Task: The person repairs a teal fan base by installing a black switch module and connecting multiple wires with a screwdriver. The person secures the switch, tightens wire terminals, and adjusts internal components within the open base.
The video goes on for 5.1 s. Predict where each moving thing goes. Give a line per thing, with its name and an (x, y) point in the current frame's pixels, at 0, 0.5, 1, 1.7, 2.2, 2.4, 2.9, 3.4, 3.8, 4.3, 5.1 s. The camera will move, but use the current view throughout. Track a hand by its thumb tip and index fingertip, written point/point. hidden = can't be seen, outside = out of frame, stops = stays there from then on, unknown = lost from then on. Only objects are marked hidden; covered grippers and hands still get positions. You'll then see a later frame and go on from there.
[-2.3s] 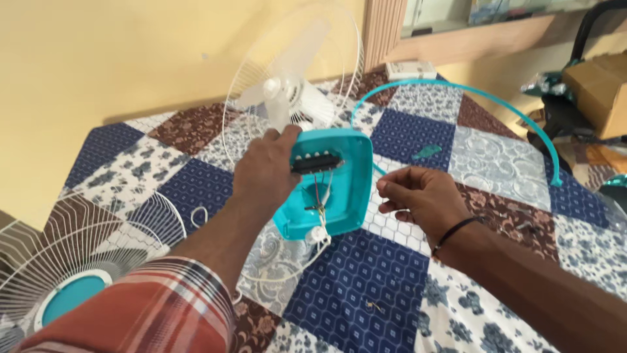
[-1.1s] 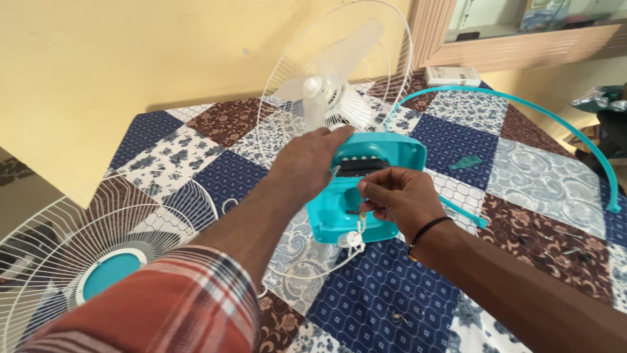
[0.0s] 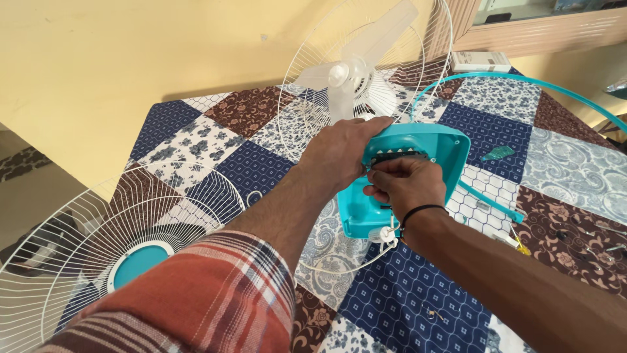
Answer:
table fan with teal base: (394, 160) (395, 160) (397, 161) (398, 161) (396, 162) (396, 164) (403, 169) stops
white power cord: (335, 272) (335, 272) (335, 272) (335, 272) (335, 272) (335, 272) (335, 272) (364, 266) (340, 243) (329, 246) (324, 273)
left hand: (374, 167)/(387, 121) (376, 164)/(388, 119) (369, 159)/(388, 120) (368, 155)/(390, 119) (377, 159)/(387, 125) (367, 156)/(388, 116) (346, 192)/(315, 149) (366, 289)/(356, 257) (338, 242)/(340, 241) (329, 248)/(326, 249) (332, 137)/(332, 110)
right hand: (373, 176)/(372, 172) (371, 174)/(370, 173) (372, 170)/(372, 171) (373, 166)/(372, 173) (380, 177)/(374, 180) (388, 182)/(385, 182) (431, 208)/(427, 207) (428, 236)/(426, 229) (420, 253)/(415, 243) (392, 255)/(380, 245) (443, 254)/(441, 256)

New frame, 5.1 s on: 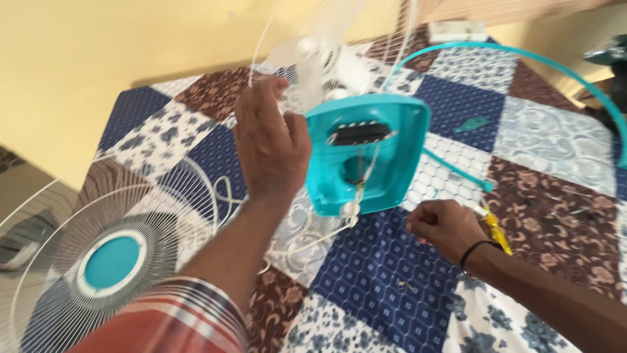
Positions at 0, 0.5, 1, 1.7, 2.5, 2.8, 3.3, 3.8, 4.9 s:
table fan with teal base: (362, 144) (363, 142) (356, 142) (352, 134) stops
left hand: (288, 115)/(285, 87) (331, 135)/(342, 98) (328, 148)/(344, 95) (332, 149)/(345, 96) (336, 142)/(348, 96) (334, 146)/(347, 96) (333, 147)/(346, 97) (331, 144)/(346, 97) (335, 132)/(348, 96)
right hand: (414, 227)/(413, 229) (403, 181)/(403, 181) (359, 159)/(362, 155) (334, 152)/(336, 150) (333, 149)/(338, 145) (331, 147)/(343, 145) (337, 143)/(336, 151) (345, 145)/(338, 153) (335, 150)/(335, 152)

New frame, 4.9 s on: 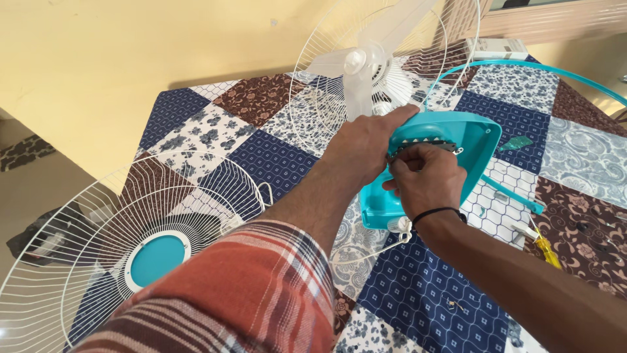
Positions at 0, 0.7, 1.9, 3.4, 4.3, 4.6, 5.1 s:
left hand: (395, 144)/(413, 108) (389, 148)/(412, 107) (396, 152)/(412, 110) (392, 149)/(412, 114) (394, 152)/(413, 117) (396, 149)/(412, 119) (386, 161)/(412, 110)

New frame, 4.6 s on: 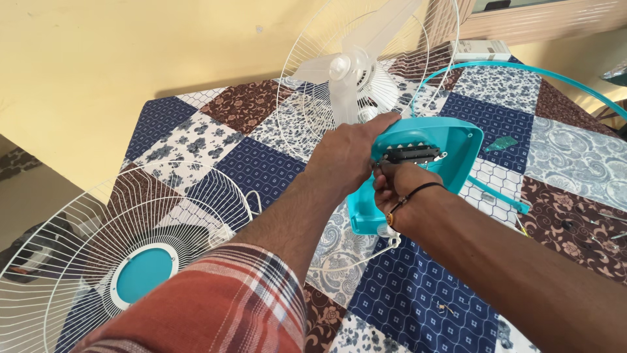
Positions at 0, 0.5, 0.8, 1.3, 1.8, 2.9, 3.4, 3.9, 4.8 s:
left hand: (381, 152)/(396, 121) (372, 164)/(396, 112) (371, 164)/(395, 112) (374, 166)/(395, 113) (372, 162)/(395, 113) (371, 157)/(395, 115) (376, 169)/(394, 111) (369, 155)/(394, 110) (354, 156)/(387, 110)
right hand: (380, 166)/(378, 166) (384, 161)/(381, 168) (385, 163)/(378, 168) (385, 169)/(388, 169) (381, 167)/(378, 169) (379, 164)/(381, 165) (386, 153)/(381, 163) (383, 169)/(387, 172) (413, 173)/(407, 181)

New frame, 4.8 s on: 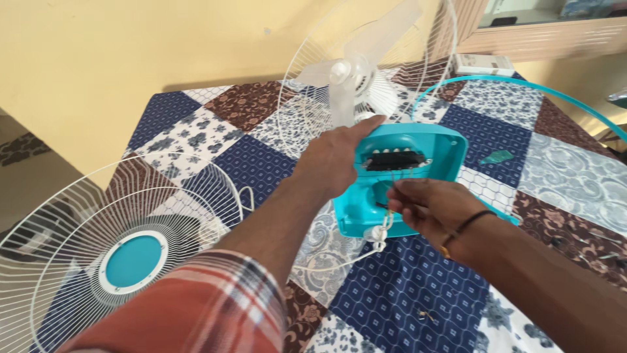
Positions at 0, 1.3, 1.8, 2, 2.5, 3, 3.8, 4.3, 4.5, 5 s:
table fan with teal base: (395, 170) (385, 170) (385, 170) (385, 170) (385, 170) (385, 170) (397, 177) (412, 171) (410, 170) (403, 170)
yellow-handled screwdriver: (522, 260) (522, 260) (511, 246) (529, 254) (533, 205) (491, 193) (471, 194) (464, 184) (466, 185) (470, 185)
left hand: (346, 161)/(379, 118) (508, 227)/(514, 200) (499, 229)/(507, 211) (501, 224)/(507, 202) (471, 195)/(482, 176) (412, 95)/(420, 58) (415, 178)/(414, 139) (427, 172)/(425, 134) stops
right hand: (403, 182)/(397, 189) (535, 263)/(538, 264) (512, 267)/(524, 252) (524, 263)/(530, 256) (539, 220)/(524, 218) (496, 216)/(484, 213) (475, 201)/(465, 195) (471, 192)/(461, 175) (468, 192)/(463, 178) (465, 191)/(460, 174)

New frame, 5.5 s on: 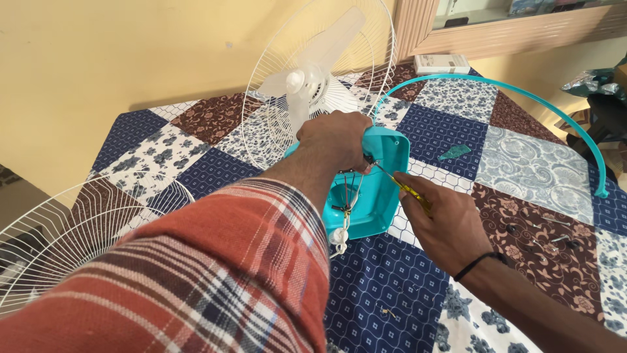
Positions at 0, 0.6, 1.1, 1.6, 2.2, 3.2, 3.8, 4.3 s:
yellow-handled screwdriver: (403, 186) (401, 184) (391, 182) (398, 186) (397, 184) (395, 182) (393, 178) (399, 187)
right hand: (401, 194)/(399, 177) (401, 192)/(395, 173) (396, 188)/(391, 177) (409, 185)/(393, 189) (402, 204)/(394, 175) (402, 198)/(396, 175) (399, 193)/(393, 174) (409, 181)/(400, 184)

